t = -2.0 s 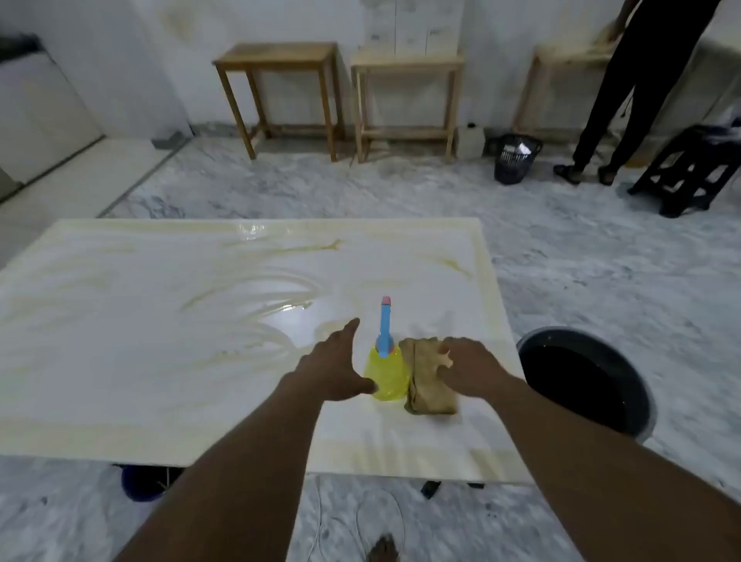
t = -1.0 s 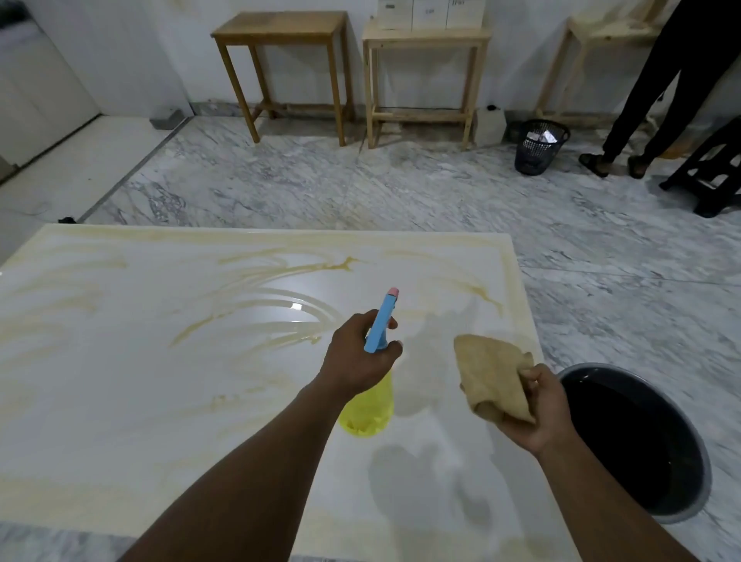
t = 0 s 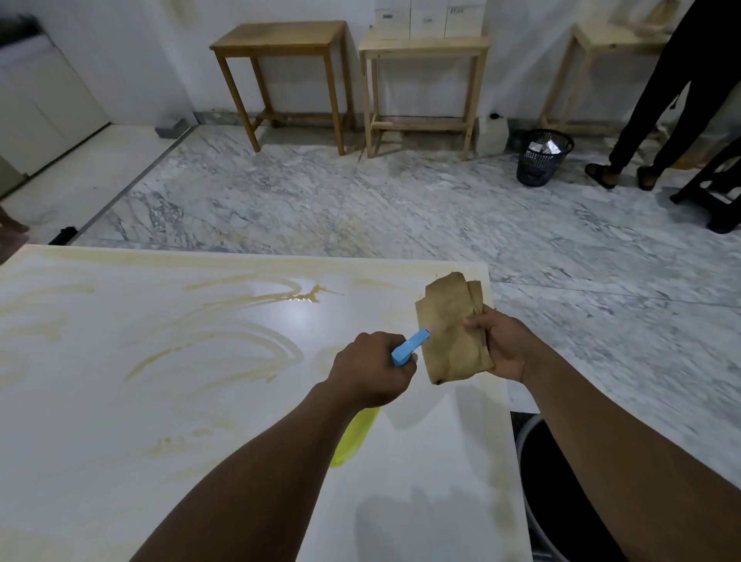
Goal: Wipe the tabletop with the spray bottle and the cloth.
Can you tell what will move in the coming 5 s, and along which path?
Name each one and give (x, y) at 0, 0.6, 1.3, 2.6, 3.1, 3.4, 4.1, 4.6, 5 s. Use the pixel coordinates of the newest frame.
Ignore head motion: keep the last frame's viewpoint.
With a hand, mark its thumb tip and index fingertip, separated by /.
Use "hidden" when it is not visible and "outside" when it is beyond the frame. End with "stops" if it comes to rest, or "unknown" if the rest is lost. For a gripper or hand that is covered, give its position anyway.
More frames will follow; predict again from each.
yellow spray bottle with blue trigger head: (360, 422) (359, 424) (307, 528) (254, 417) (144, 547) (112, 504) (190, 388) (50, 513) outside
tan cleaning cloth: (453, 329) (438, 286) (411, 452) (379, 316) (270, 485) (285, 441) (350, 285) (260, 463) (176, 526)
left hand: (412, 352)/(397, 367) (392, 349)/(385, 360) (357, 435)/(350, 442) (295, 348)/(291, 356) (208, 449)/(206, 460) (179, 407)/(169, 424) (236, 328)/(234, 339) (120, 425)/(118, 437) (52, 467)/(43, 483)
right hand: (465, 325)/(451, 309) (439, 298)/(430, 289) (406, 498)/(394, 459) (366, 338)/(369, 322) (286, 511)/(283, 488) (290, 439)/(292, 423) (344, 305)/(344, 290) (243, 516)/(253, 468) (201, 508)/(192, 509)

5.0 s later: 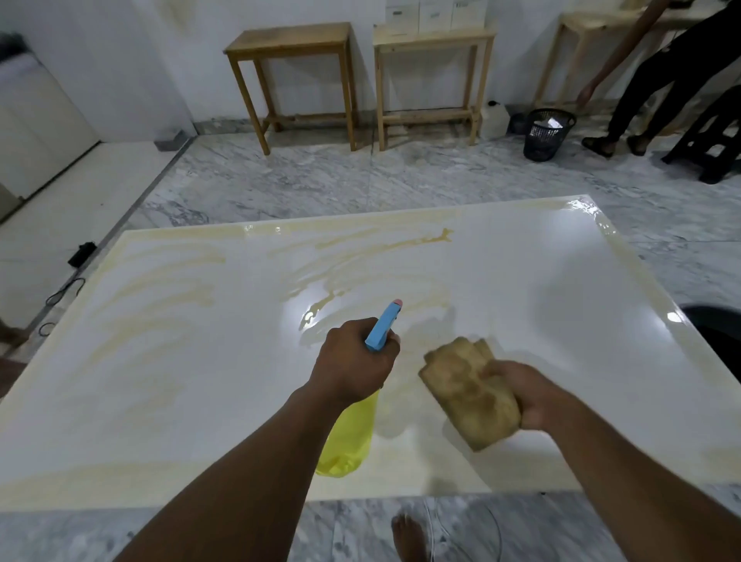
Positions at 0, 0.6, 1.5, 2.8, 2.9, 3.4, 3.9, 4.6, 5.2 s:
yellow spray bottle with blue trigger head: (353, 419) (390, 302) (306, 405) (306, 363) (310, 355) (341, 275) (338, 281) (265, 432) (276, 304)
tan cleaning cloth: (469, 392) (497, 245) (438, 395) (442, 351) (442, 348) (464, 203) (435, 244) (365, 398) (396, 212)
left hand: (392, 331)/(381, 349) (423, 247)/(416, 259) (359, 324)/(347, 340) (353, 297)/(345, 310) (354, 290)/(347, 303) (376, 221)/(370, 234) (369, 234)/(365, 244) (301, 344)/(291, 363) (303, 245)/(299, 258)
right hand: (481, 377)/(468, 382) (490, 260)/(483, 246) (449, 382)/(442, 382) (436, 379)/(445, 356) (447, 372)/(443, 354) (460, 204)/(462, 204) (435, 260)/(425, 250) (378, 402)/(363, 390) (415, 215)/(399, 205)

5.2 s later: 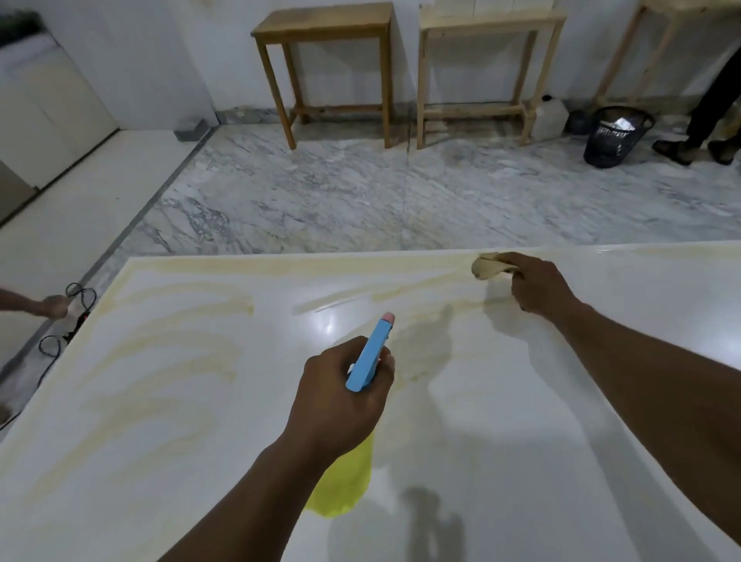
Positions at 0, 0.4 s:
yellow spray bottle with blue trigger head: (347, 467) (342, 450)
tan cleaning cloth: (492, 268) (484, 296)
left hand: (387, 354)/(378, 374) (371, 350)/(365, 367)
right hand: (524, 275)/(498, 257) (481, 314)/(467, 297)

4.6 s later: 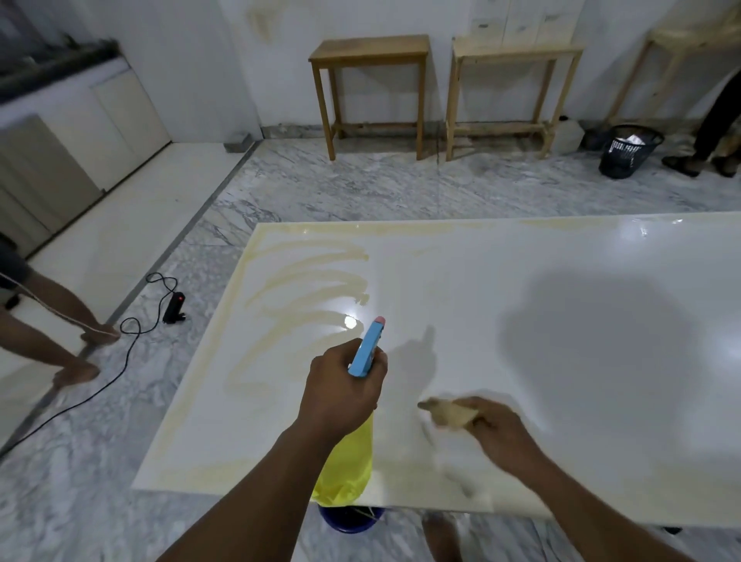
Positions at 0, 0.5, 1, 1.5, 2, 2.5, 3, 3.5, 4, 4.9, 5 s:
yellow spray bottle with blue trigger head: (348, 452) (363, 317) (348, 316) (300, 455) (295, 391) (312, 320) (276, 404) (165, 526) (258, 335) (227, 397) (204, 445)
tan cleaning cloth: (449, 413) (455, 221) (430, 262) (420, 412) (417, 322) (402, 243) (408, 353) (368, 437) (357, 221) (351, 354) (346, 391)
left hand: (380, 349)/(370, 371) (386, 255)/(380, 269) (371, 261)/(365, 274) (336, 354)/(327, 373) (327, 306)/(320, 325) (334, 265)/(330, 275) (309, 323)/(303, 340) (223, 405)/(205, 430) (283, 265)/(276, 286) (256, 319)/(255, 330) (239, 351)/(237, 365)
right hand: (470, 420)/(454, 406) (449, 220)/(449, 219) (436, 278)/(420, 264) (433, 447)/(408, 426) (416, 315)/(407, 309) (400, 253)/(388, 246) (411, 379)/(389, 354) (378, 423)/(371, 415) (355, 225)/(360, 231) (355, 382)/(338, 359) (350, 425)/(332, 397)

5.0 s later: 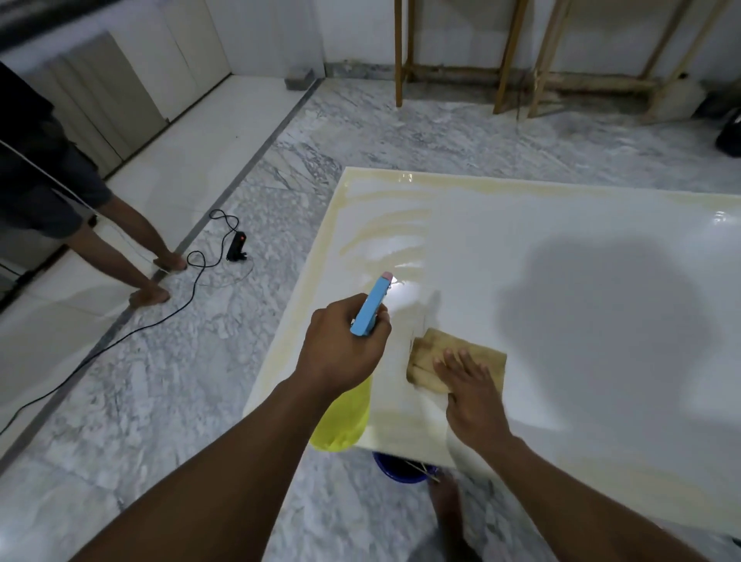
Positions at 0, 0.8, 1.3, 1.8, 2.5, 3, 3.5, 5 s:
yellow spray bottle with blue trigger head: (346, 406) (314, 317) (324, 284) (294, 344) (177, 420) (261, 247) (255, 253) (232, 247)
tan cleaning cloth: (453, 363) (447, 205) (431, 197) (418, 292) (379, 354) (396, 164) (387, 217) (352, 174)
left hand: (383, 311)/(376, 325) (356, 243)/(348, 258) (351, 225)/(345, 240) (329, 270)/(325, 283) (229, 308)/(209, 337) (296, 185)/(292, 203) (288, 200)/(284, 210) (270, 199)/(266, 208)
right hand: (458, 399)/(436, 366) (432, 191)/(440, 202) (437, 214)/(429, 203) (427, 314)/(410, 300) (389, 341)/(383, 338) (396, 165)/(403, 164) (388, 233)/(379, 218) (359, 182)/(355, 177)

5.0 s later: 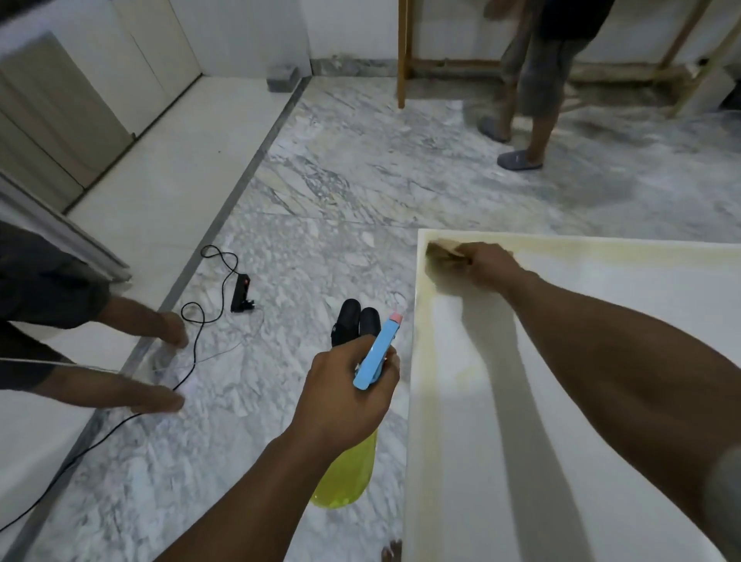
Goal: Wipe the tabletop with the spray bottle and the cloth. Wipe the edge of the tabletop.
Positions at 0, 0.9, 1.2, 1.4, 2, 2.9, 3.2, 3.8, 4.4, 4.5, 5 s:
yellow spray bottle with blue trigger head: (350, 463) outside outside outside outside (240, 339) (269, 301) (302, 269) (275, 305) (270, 313) (245, 369)
tan cleaning cloth: (447, 254) outside outside outside (556, 479) (452, 329) (456, 229) (417, 236) (412, 258) (409, 266) (405, 322)
left hand: (392, 355)/(385, 370) outside outside outside (496, 533)/(468, 554) (312, 301)/(304, 306) (339, 262)/(326, 272) (365, 243)/(355, 251) (343, 278)/(336, 286) (341, 285)/(333, 292) (324, 343)/(317, 346)
right hand: (462, 268)/(450, 257) outside/(476, 561) outside outside (575, 486)/(544, 448) (461, 317)/(461, 311) (446, 225)/(463, 219) (419, 236)/(430, 222) (408, 266)/(420, 253) (407, 274)/(420, 259) (404, 335)/(418, 314)

